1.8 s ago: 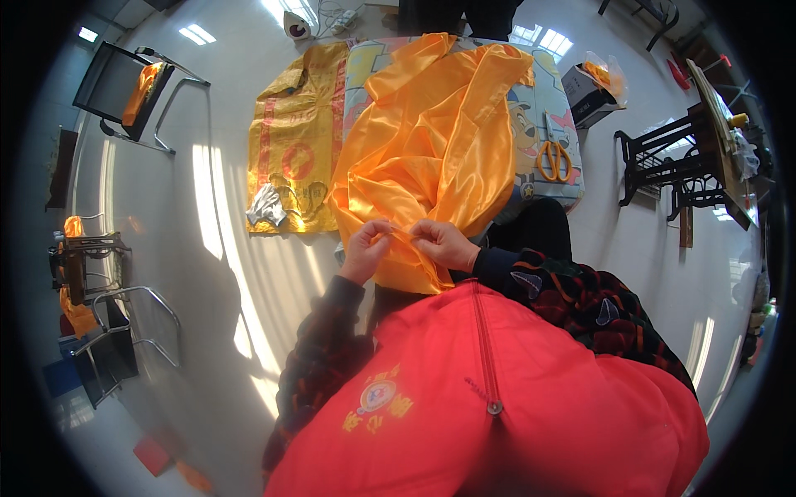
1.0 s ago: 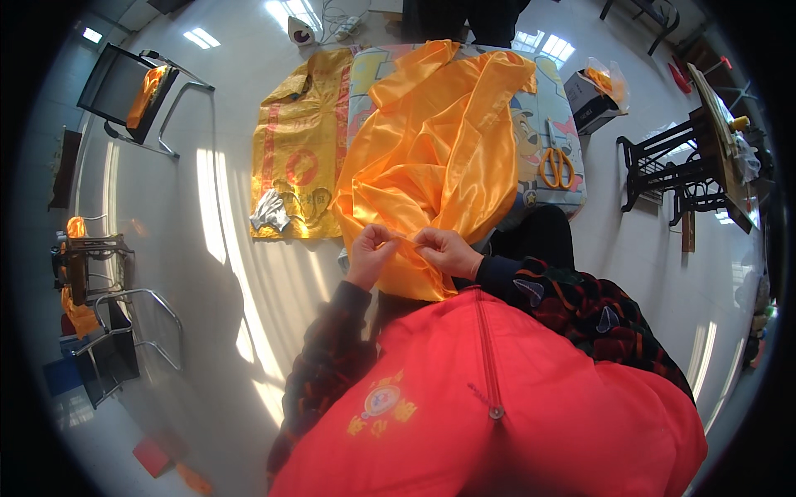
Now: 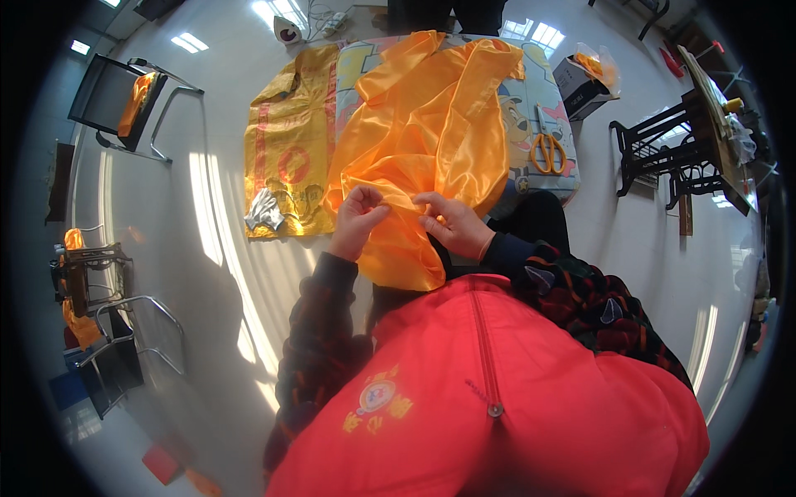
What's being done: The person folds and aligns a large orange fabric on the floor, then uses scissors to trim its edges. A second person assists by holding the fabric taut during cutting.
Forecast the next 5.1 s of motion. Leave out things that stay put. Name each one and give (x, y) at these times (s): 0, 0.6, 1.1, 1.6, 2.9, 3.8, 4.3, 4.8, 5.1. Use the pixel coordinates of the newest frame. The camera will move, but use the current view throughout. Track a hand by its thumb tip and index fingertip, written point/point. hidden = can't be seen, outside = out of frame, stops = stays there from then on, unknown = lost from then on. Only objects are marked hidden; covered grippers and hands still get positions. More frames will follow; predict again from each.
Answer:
left hand: (385, 209)/(378, 197) (396, 198)/(393, 190) (401, 200)/(400, 190) (393, 213)/(397, 204) (381, 224)/(376, 221) (366, 275)/(366, 262) (365, 251)/(358, 236) (398, 204)/(393, 189) (397, 201)/(395, 193)
right hand: (422, 221)/(418, 206) (412, 205)/(384, 185) (410, 206)/(397, 207) (411, 194)/(403, 197) (426, 178)/(419, 179) (432, 163)/(425, 163) (429, 172)/(422, 173) stops

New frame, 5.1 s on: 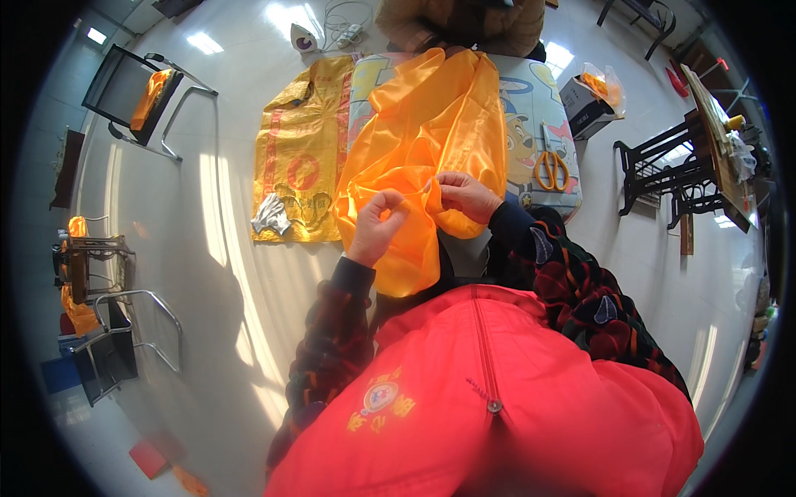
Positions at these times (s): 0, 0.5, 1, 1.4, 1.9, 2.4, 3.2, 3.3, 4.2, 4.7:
left hand: (405, 210)/(403, 202) (414, 203)/(411, 198) (408, 200)/(407, 194) (418, 194)/(419, 191) (419, 195)/(421, 189) (418, 198)/(419, 194) (409, 203)/(406, 196) stops
right hand: (436, 187)/(428, 188) (433, 190)/(426, 190) (432, 193)/(424, 193) (431, 198)/(421, 198) (429, 198)/(420, 200) (427, 199)/(419, 198) (430, 201)/(425, 203) (432, 200)/(427, 202) (426, 207)/(418, 201) (425, 207)/(418, 205)

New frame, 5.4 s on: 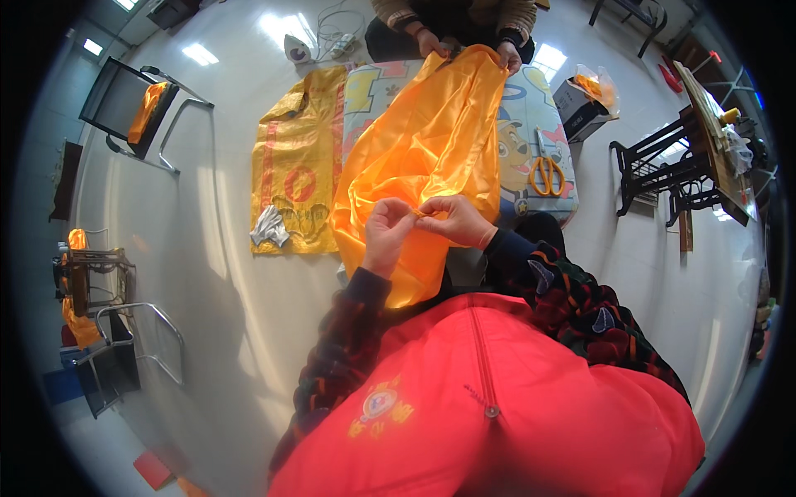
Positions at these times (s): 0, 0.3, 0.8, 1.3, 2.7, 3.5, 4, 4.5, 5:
left hand: (412, 216)/(405, 205) (414, 224)/(409, 207) (409, 228)/(404, 219) (424, 245)/(434, 239) (415, 240)/(409, 224) (411, 233)/(408, 216) (432, 225)/(434, 210) (395, 193)/(396, 190) (379, 178)/(380, 177)
right hand: (419, 223)/(418, 217) (426, 224)/(426, 218) (445, 234)/(444, 226) (449, 238)/(448, 231) (459, 218)/(459, 215) (446, 219)/(446, 216) (441, 220)/(436, 214) (441, 217)/(435, 197) (430, 248)/(417, 224)

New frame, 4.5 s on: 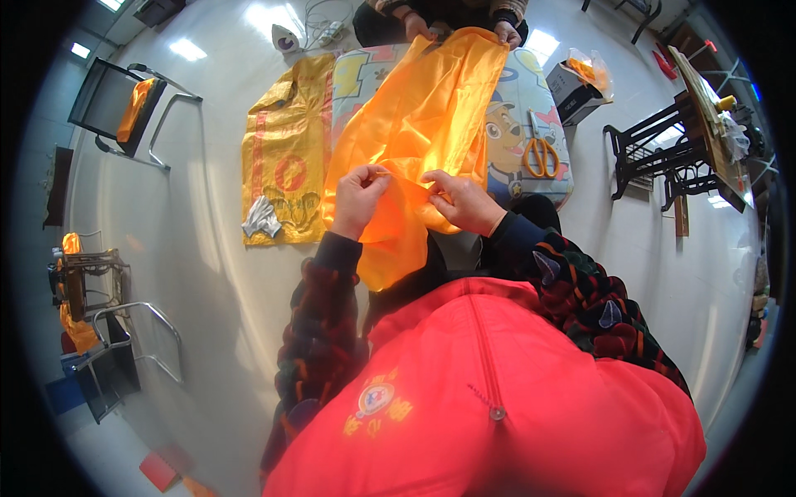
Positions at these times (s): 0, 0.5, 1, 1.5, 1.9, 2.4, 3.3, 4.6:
left hand: (386, 177)/(387, 173) (369, 162)/(370, 161) (402, 147)/(402, 147) (397, 144)/(399, 140) (403, 155)/(406, 150) (408, 168)/(398, 148) (415, 189)/(413, 148) (451, 263)/(449, 257)
right hand: (434, 199)/(427, 179) (423, 231)/(409, 207) (413, 233)/(388, 209) (428, 194)/(419, 171) (420, 160)/(409, 142) (416, 171)/(397, 146) (421, 196)/(406, 187) (426, 165)/(420, 162)

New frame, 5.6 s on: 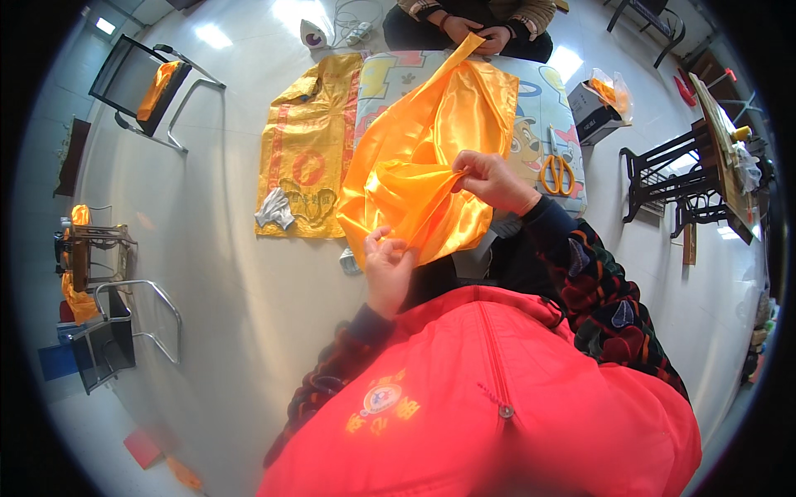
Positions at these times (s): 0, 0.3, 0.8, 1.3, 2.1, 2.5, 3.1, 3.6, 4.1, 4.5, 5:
left hand: (410, 248)/(402, 247) (411, 249)/(404, 250) (406, 249)/(398, 254) (398, 245)/(389, 239) (395, 245)/(395, 242) (397, 240)/(396, 239) (398, 239)/(398, 237) (405, 240)/(404, 236) (407, 239)/(407, 237) (410, 241)/(409, 239) (391, 239)/(389, 237)
right hand: (458, 182)/(455, 176) (463, 181)/(462, 173) (466, 179)/(468, 172) (470, 176)/(467, 171) (461, 173)/(461, 168) (432, 223)/(429, 199) (412, 248)/(411, 241) (418, 242)/(414, 238) (415, 239)/(413, 232) (420, 238)/(420, 232) (513, 117)/(510, 114)

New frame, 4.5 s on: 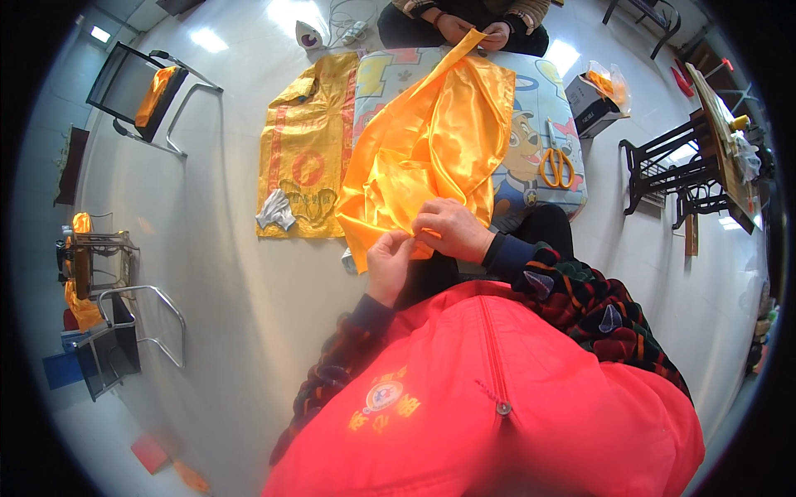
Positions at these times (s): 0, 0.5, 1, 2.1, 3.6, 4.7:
orange satin fabric: (425, 155) (426, 156) (445, 143) (442, 145) (415, 145) (413, 145)
left hand: (410, 238)/(410, 236) (392, 237)/(390, 235) (391, 243)/(389, 241) (391, 244)/(390, 243) (403, 246)/(401, 239) (399, 243)/(400, 243)
right hand: (420, 234)/(420, 229) (510, 111)/(507, 108) (539, 80)/(538, 80) (555, 84)/(556, 84) (415, 246)/(413, 236) (418, 235)/(415, 225)

